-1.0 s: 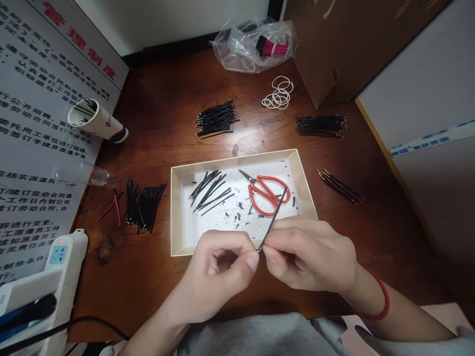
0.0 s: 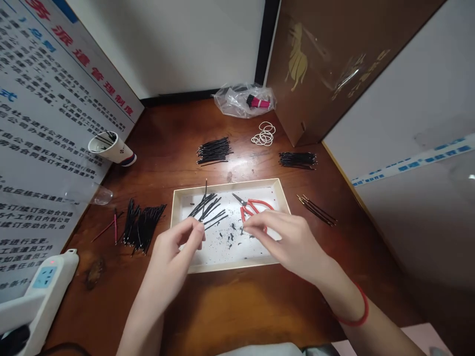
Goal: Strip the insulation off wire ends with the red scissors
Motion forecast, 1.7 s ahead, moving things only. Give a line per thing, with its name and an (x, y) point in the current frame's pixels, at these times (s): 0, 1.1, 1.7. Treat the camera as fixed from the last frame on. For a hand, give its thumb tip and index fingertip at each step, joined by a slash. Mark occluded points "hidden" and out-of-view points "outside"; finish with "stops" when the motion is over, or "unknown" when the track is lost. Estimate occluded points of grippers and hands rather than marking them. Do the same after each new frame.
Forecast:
short black wire: (205, 203) (317, 205) hidden
left hand: (205, 224)/(198, 249) (238, 273)/(239, 261) (241, 269)/(241, 269)
right hand: (251, 224)/(250, 232) (318, 201)/(313, 198) (237, 218)/(234, 226)

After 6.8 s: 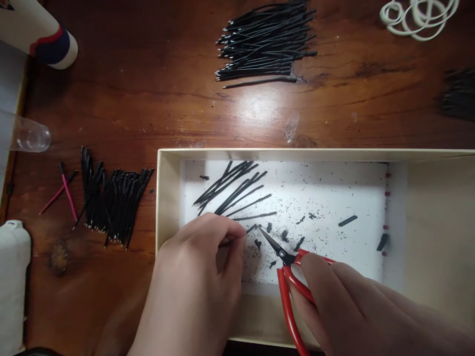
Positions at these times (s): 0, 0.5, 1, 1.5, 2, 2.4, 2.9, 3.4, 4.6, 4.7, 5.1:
red-handled scissors: hidden hidden (316, 286) (309, 283) (312, 283) (309, 282) (310, 283) (307, 277) (306, 284) (306, 285) (301, 282)
short black wire: (236, 238) (230, 241) (231, 247) (231, 247) (230, 247) (229, 249) (230, 249) (230, 247) stops
left hand: (229, 237)/(243, 245) (233, 235)/(245, 238) (230, 239)/(242, 252) (228, 238)/(238, 252) (228, 238)/(238, 252) (228, 236)/(239, 251) (228, 237)/(238, 253) (228, 238)/(239, 254) (228, 237)/(237, 248) stops

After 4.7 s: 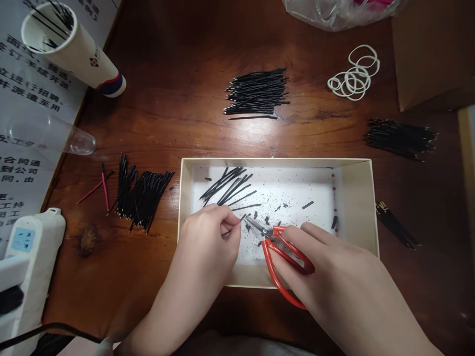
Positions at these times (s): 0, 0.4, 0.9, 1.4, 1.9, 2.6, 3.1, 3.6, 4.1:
red-handled scissors: (281, 251) (279, 254) (282, 252) (280, 253) (278, 254) (266, 252) (301, 242) (298, 258) (284, 247)
short black wire: (229, 230) (229, 230) (230, 230) (230, 231) (231, 230) (239, 220) (241, 219) (234, 226) (215, 222)
left hand: (228, 225)/(234, 232) (227, 224)/(234, 232) (227, 224)/(236, 232) (227, 224)/(236, 233) (227, 223)/(234, 234) (227, 223)/(232, 235) (226, 224)/(234, 235) (229, 226)/(239, 229) (232, 208)/(238, 213)
right hand: (288, 245)/(291, 262) (301, 256)/(288, 267) (294, 245)/(296, 258) (288, 247)/(293, 261) (310, 260)/(292, 266) (271, 243)/(277, 269) (291, 235)/(312, 249) (288, 249)/(318, 266) (264, 238)/(287, 251)

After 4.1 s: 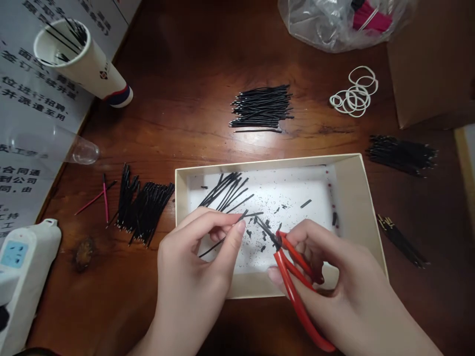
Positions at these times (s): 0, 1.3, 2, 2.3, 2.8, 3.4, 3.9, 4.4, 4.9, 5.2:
red-handled scissors: (293, 269) (286, 267) (289, 266) (290, 266) (288, 267) (295, 268) (307, 271) (308, 260) (306, 260) (300, 254)
short black wire: (221, 240) (220, 246) (221, 247) (222, 246) (225, 241) (245, 222) (250, 224) (248, 223) (224, 239) (221, 229)
left hand: (238, 225)/(244, 231) (241, 224)/(244, 241) (243, 225)/(248, 241) (243, 226)/(247, 241) (241, 223)/(244, 238) (245, 226)/(247, 245) (249, 231)/(255, 244) (249, 228)/(250, 240) (249, 224)/(252, 224) (244, 219)/(248, 211)
right hand: (272, 257)/(296, 274) (271, 255)/(284, 275) (273, 254)/(289, 278) (274, 256)/(288, 277) (277, 258)/(285, 278) (282, 260)/(292, 276) (291, 259)/(298, 280) (304, 248)/(303, 260) (302, 249)/(302, 256) (298, 244)/(298, 247)

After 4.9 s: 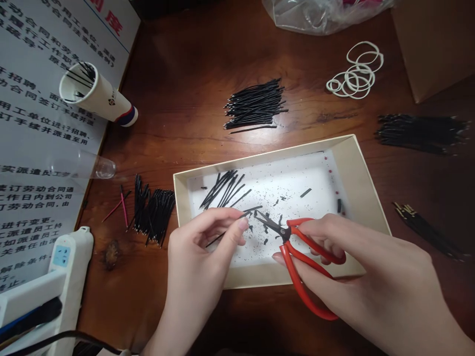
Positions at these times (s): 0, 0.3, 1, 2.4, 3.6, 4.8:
red-handled scissors: (304, 253) (299, 247) (292, 248) (292, 248) (293, 249) (302, 250)
left hand: (246, 221)/(247, 220) (242, 216)/(244, 208) (239, 219)/(245, 221) (237, 221)/(245, 222) stops
right hand: (300, 242)/(300, 249) (296, 238)/(297, 241) (294, 237)/(291, 239) (291, 234)/(288, 235) (293, 237)/(291, 238) (300, 240)/(303, 259)

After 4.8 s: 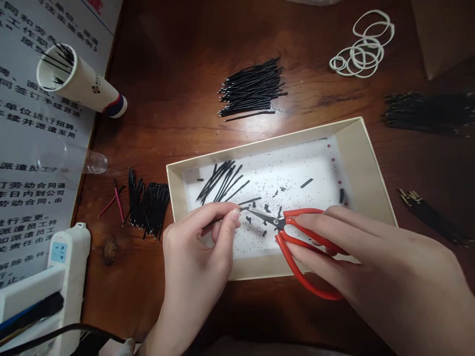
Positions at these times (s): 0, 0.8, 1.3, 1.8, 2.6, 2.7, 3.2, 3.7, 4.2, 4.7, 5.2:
red-handled scissors: (301, 240) (314, 250) (301, 199) (306, 217) stops
short black wire: (222, 219) (246, 214) (249, 219) (267, 255) (247, 218) (254, 217) (267, 224) (250, 221) (261, 225) (259, 224) (242, 242)
left hand: (235, 213)/(241, 216) (234, 214)/(248, 219) (234, 217)/(247, 226) (256, 253)/(264, 254) (264, 250)/(272, 273) (267, 251)/(274, 276) (268, 253)/(279, 279) (263, 249)/(273, 272) (269, 252)/(281, 277) (267, 245)/(277, 269) (275, 250)/(279, 259)
right hand: (300, 230)/(303, 249) (292, 237)/(316, 259) (303, 210)/(297, 195) (292, 258)/(287, 276) (286, 264)/(279, 291) (286, 268)/(281, 294) (295, 276)/(296, 309) (291, 268)/(280, 293) (294, 268)/(287, 296) (293, 263)/(289, 288) (305, 259)/(293, 287)

